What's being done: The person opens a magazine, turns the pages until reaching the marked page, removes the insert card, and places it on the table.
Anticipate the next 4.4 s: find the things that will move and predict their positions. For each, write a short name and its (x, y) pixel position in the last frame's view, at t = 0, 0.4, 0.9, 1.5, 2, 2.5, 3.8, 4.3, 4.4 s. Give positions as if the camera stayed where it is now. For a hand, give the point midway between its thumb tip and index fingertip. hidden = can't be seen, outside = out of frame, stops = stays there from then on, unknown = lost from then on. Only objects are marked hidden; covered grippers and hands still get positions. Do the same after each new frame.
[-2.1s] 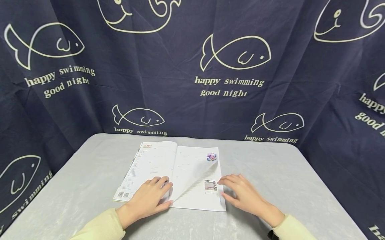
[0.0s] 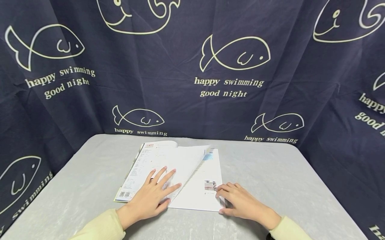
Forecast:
right hand: (221, 206) (222, 206) (221, 206) (221, 206) (222, 203) (223, 202) (221, 193) (221, 191) (221, 190)

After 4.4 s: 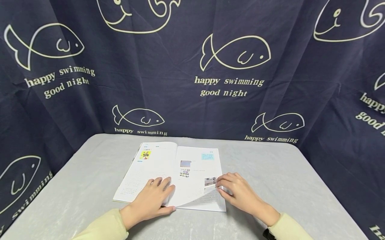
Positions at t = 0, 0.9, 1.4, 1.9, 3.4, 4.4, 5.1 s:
left hand: (178, 199) (178, 198) (178, 197) (177, 195) stops
right hand: (221, 190) (222, 188) (223, 181) (223, 185) (220, 203) (220, 206) (222, 206)

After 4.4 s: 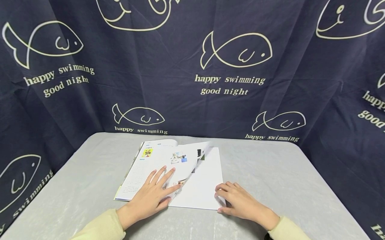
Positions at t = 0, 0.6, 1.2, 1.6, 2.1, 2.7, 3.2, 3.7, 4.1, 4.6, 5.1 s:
right hand: (220, 206) (222, 206) (223, 204) (225, 205) (224, 201) (223, 197) (222, 192) (221, 189) (220, 187) (220, 187) (222, 180)

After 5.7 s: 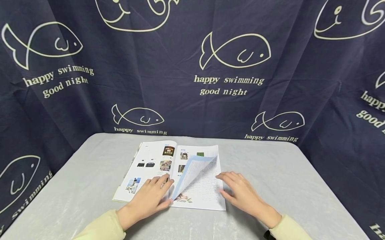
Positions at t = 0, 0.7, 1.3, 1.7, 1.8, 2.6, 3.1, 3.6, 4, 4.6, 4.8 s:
right hand: (221, 185) (219, 196) (219, 202) (219, 204) (219, 204) (220, 206) (222, 206) (223, 207) (223, 207) (222, 203) (223, 203)

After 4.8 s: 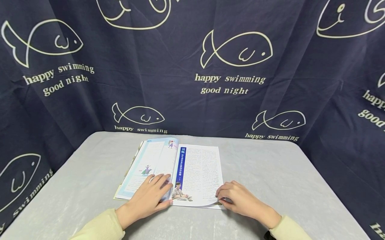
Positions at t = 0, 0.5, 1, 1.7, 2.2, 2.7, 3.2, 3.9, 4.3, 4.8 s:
left hand: (176, 194) (177, 196) (178, 196) (179, 196) (181, 196) (180, 194) (179, 194) (177, 190) (177, 187) (176, 183)
right hand: (223, 202) (223, 203) (222, 200) (221, 192) (220, 190) (220, 190) (222, 181) (221, 190) (220, 195) (220, 200)

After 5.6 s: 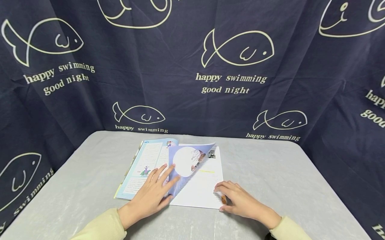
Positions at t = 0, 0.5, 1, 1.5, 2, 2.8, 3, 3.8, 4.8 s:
left hand: (179, 187) (179, 190) (179, 190) (178, 191) (178, 190) (176, 192) (176, 192) (176, 195) (176, 196)

